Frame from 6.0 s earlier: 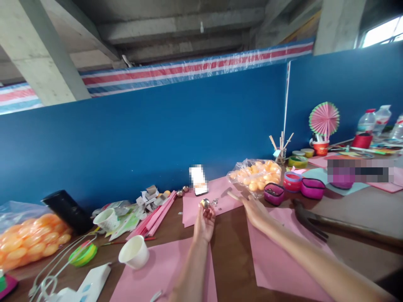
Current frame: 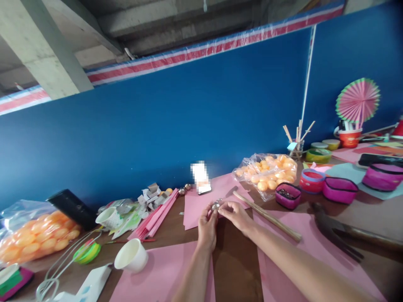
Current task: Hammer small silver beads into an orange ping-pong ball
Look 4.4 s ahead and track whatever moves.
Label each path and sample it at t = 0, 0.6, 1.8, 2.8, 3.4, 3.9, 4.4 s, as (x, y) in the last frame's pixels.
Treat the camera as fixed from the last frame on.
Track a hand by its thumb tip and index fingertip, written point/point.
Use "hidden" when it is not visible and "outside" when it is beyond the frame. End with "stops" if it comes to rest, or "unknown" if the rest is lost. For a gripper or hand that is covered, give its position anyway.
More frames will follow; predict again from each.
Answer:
right hand: (220, 209)/(221, 211) (220, 210)/(218, 203) (220, 209)/(218, 203) (220, 208)/(218, 200) (218, 211)/(216, 202) stops

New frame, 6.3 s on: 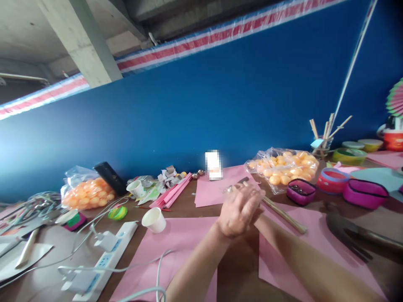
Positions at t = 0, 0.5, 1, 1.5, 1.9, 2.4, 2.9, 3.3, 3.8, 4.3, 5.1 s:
pink paper sheet: (177, 255) (177, 255) (177, 255) (183, 253) (175, 246) (171, 251) (170, 252) (171, 252) (169, 249) stops
left hand: (261, 213)/(263, 193) (216, 181)/(221, 158) (232, 228)/(235, 212) (200, 255)/(191, 230) (192, 246)/(183, 225) (187, 250)/(182, 227) (185, 251)/(181, 228) (184, 254)/(185, 234) (188, 259)/(189, 234) (234, 263)/(234, 233) (222, 193)/(222, 189)
right hand: (239, 195)/(236, 187) (230, 190)/(232, 187) (230, 191)/(233, 188) (229, 193)/(232, 188) stops

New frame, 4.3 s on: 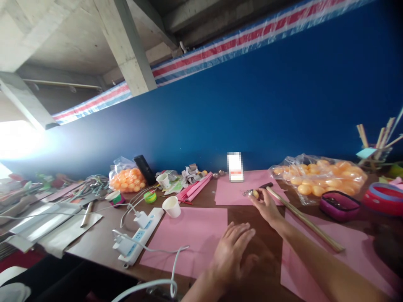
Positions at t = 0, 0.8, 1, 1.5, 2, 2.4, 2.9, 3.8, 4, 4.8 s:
orange ping-pong ball studded with silver beads: (255, 194) (252, 194) (249, 194) stops
left hand: (255, 261)/(257, 233) (244, 194)/(243, 191) (244, 195)/(243, 190) (243, 195)/(247, 192) (245, 196)/(245, 191) (244, 195)/(248, 193) (244, 195)/(247, 193) (247, 196)/(248, 192) (245, 195)/(247, 191) (241, 194)/(244, 190)
right hand: (251, 196)/(254, 192) (250, 197)/(252, 190) (249, 199)/(249, 189) (249, 202)/(244, 191) (248, 201)/(245, 191) (247, 202)/(244, 191) (247, 201)/(245, 191) stops

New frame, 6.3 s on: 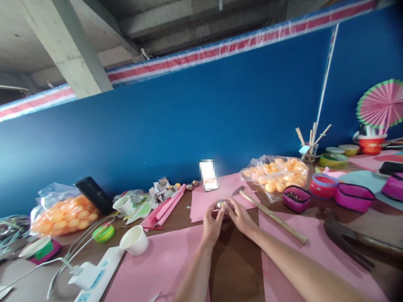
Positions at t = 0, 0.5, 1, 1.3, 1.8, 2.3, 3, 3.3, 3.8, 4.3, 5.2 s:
orange ping-pong ball studded with silver beads: (222, 205) (206, 203) stops
pile of small silver beads: hidden (223, 202) (223, 202) (223, 202) (223, 202) (224, 206) (225, 211) (229, 222) stops
left hand: (224, 208)/(221, 201) (203, 203)/(207, 203) stops
right hand: (226, 206)/(222, 199) (232, 206)/(225, 201) (233, 204)/(227, 198) (236, 192)/(233, 192) (227, 197)/(228, 201) (218, 202)/(219, 202) (226, 211)/(226, 215) (229, 219)/(227, 221) (229, 197)/(227, 200) unknown

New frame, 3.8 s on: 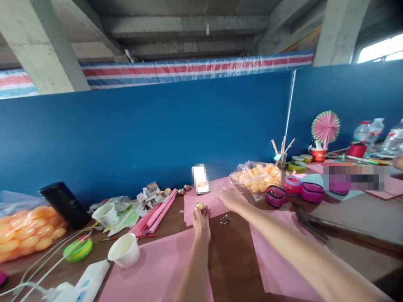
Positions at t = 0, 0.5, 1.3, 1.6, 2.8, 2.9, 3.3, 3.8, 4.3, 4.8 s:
orange ping-pong ball studded with silver beads: (200, 207) (200, 207) (200, 207) (200, 207) (213, 207) (215, 207) (218, 208) (214, 207) stops
left hand: (197, 207)/(201, 206) (197, 207)/(201, 206) (196, 207)/(201, 206) (196, 207)/(201, 206) (212, 207)/(210, 201) (213, 206)/(211, 200) (216, 208)/(212, 201) stops

